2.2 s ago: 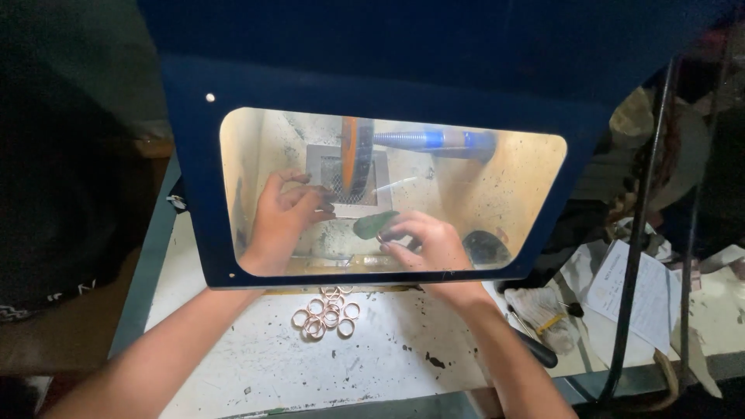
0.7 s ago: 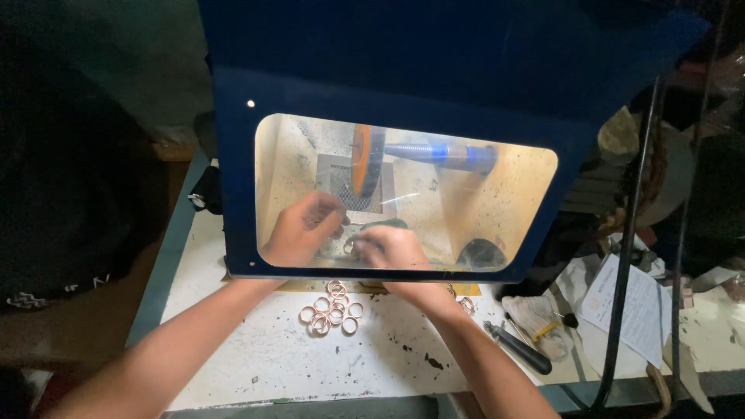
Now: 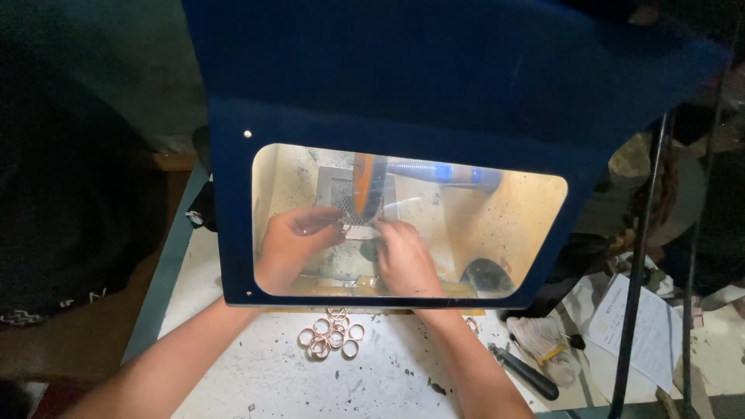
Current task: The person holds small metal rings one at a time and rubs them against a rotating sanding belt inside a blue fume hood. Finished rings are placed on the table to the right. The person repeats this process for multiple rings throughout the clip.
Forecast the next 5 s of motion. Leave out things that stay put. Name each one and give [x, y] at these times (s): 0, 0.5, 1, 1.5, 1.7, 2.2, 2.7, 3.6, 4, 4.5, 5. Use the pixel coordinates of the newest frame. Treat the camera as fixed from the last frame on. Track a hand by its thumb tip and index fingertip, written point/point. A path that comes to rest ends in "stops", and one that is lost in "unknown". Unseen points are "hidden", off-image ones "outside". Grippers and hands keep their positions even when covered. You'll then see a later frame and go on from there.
green polishing compound bar: [370, 248] [366, 244] [367, 229] [367, 228] [368, 228] [374, 233] hidden hidden [404, 239] stops
left hand: [345, 229]/[341, 211] [340, 226]/[333, 208] [332, 228]/[330, 205] [331, 228]/[334, 208] [332, 229]/[335, 208] [336, 228]/[335, 210] [344, 227]/[346, 213] [353, 210]/[354, 205] [345, 235]/[344, 210] [357, 240]/[355, 228] [351, 220]/[350, 218]
right hand: [378, 243]/[373, 225] [368, 253]/[369, 235] [342, 230]/[363, 217] [356, 230]/[377, 217] [357, 231]/[376, 216] [368, 238]/[379, 222] [350, 241]/[347, 224] [352, 243]/[354, 218] [347, 252]/[347, 231] [361, 245]/[354, 233] [354, 230]/[351, 217]

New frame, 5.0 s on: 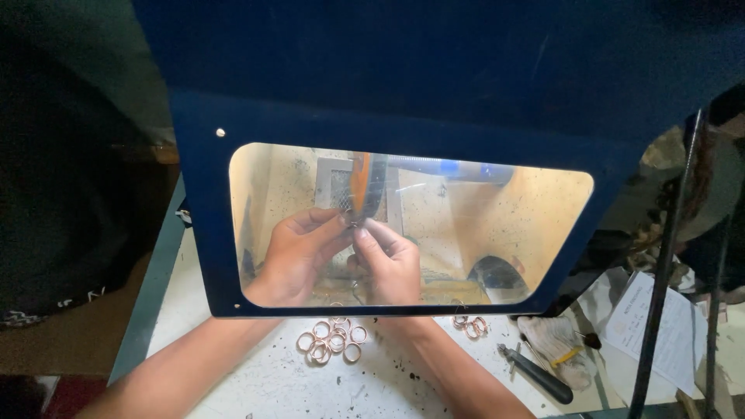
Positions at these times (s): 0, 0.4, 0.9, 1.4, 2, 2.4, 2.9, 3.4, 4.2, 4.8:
small metal ring: [354, 222] [352, 240] [359, 229] [352, 222] [363, 228] [351, 221] [362, 232] [350, 226] stops
left hand: [351, 219]/[351, 216] [348, 250]/[349, 223] [354, 233]/[352, 227] [350, 224]/[348, 207] [360, 229]/[356, 227] [350, 225]/[343, 206] [357, 239]/[355, 230] [354, 232]/[350, 212] [356, 229]/[354, 211] [353, 224]/[347, 215]
right hand: [354, 230]/[351, 214] [352, 251]/[352, 228] [367, 237]/[358, 224] [351, 238]/[350, 221] [371, 232]/[361, 220] [348, 234]/[346, 212] [373, 238]/[364, 225] [352, 237]/[350, 220] [347, 243]/[345, 225] [356, 230]/[349, 221]

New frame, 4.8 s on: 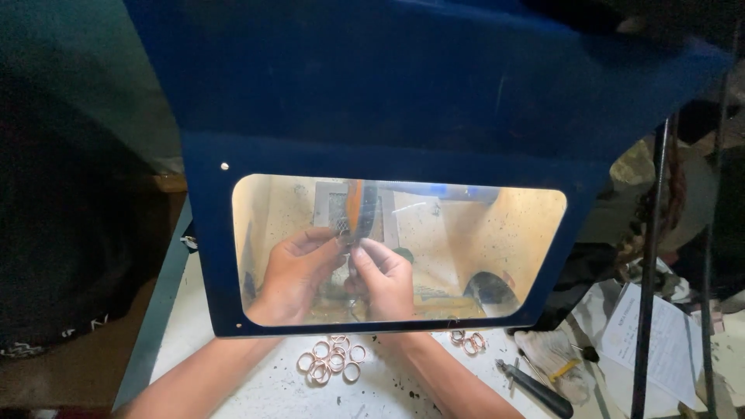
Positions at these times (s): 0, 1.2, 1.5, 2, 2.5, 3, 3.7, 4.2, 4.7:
small metal ring: [350, 242] [356, 244] [348, 251] [355, 261] [353, 242] [346, 254] [355, 257] [355, 242] [347, 250]
left hand: [349, 243]/[343, 234] [355, 246]/[352, 242] [350, 254]/[348, 238] [354, 274]/[357, 261] [348, 237]/[351, 241] [350, 257]/[349, 233] [349, 257]/[348, 248] [354, 239]/[354, 236] [345, 255]/[339, 231]
right hand: [352, 248]/[345, 240] [360, 247]/[354, 239] [346, 264]/[349, 248] [358, 263]/[356, 257] [358, 248]/[349, 243] [344, 265]/[342, 247] [349, 268]/[346, 253] [357, 246]/[354, 235] [343, 262]/[339, 247]

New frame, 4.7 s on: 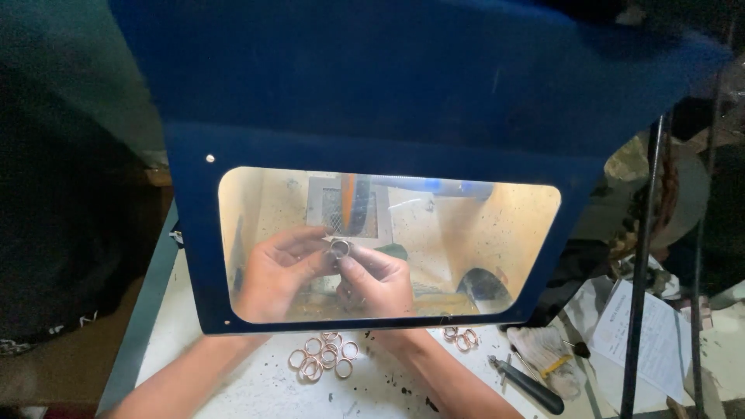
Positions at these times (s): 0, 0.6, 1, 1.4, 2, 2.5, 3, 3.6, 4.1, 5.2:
left hand: [338, 254]/[332, 229] [348, 250]/[338, 242] [337, 241]/[329, 222] [343, 256]/[342, 242] [343, 249]/[338, 229] [345, 239]/[336, 234] [347, 249]/[340, 239] [347, 249]/[340, 243] [346, 248]/[343, 237] [343, 259]/[340, 239]
right hand: [336, 260]/[332, 245] [352, 254]/[341, 243] [332, 248]/[331, 230] [348, 263]/[345, 245] [341, 257]/[339, 236] [350, 245]/[339, 238] [355, 248]/[346, 239] [354, 250]/[345, 241] [346, 257]/[345, 241] [344, 259]/[346, 252]

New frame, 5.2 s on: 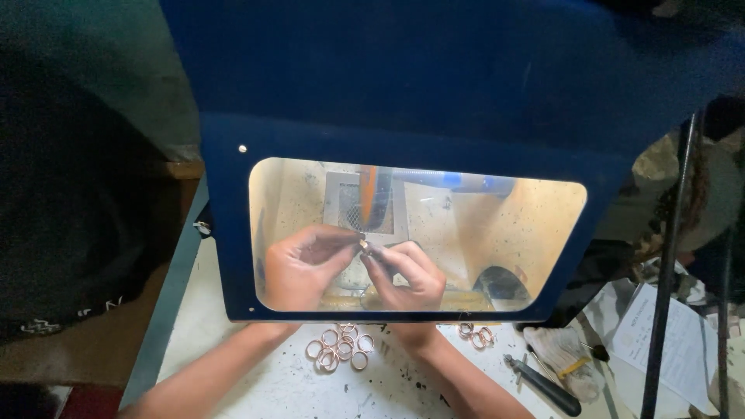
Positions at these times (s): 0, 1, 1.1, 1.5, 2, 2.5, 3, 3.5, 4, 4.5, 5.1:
left hand: [361, 251]/[359, 232] [364, 230]/[345, 221] [363, 231]/[344, 221] [366, 230]/[345, 222] [366, 230]/[345, 223] [361, 230]/[341, 224] [369, 250]/[350, 231] [360, 244]/[345, 223] [359, 231]/[342, 213] [365, 232]/[347, 213] [363, 232]/[350, 218]
right hand: [362, 251]/[365, 244] [367, 239]/[367, 231] [366, 237]/[366, 230] [369, 235]/[366, 232] [367, 236]/[363, 233] [363, 237]/[362, 234] [377, 242]/[373, 237] [371, 240]/[369, 231] [362, 237]/[366, 230] stops

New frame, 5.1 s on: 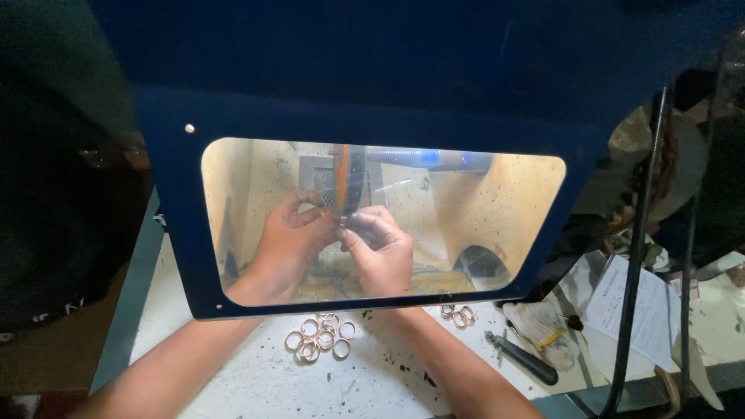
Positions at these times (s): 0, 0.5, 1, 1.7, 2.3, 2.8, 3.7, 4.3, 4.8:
left hand: [338, 218]/[324, 204] [339, 216]/[325, 203] [335, 216]/[326, 202] [341, 216]/[331, 206] [341, 219]/[330, 207] [331, 219]/[314, 211] [335, 225]/[312, 217] [334, 220]/[315, 214] [341, 228]/[327, 230]

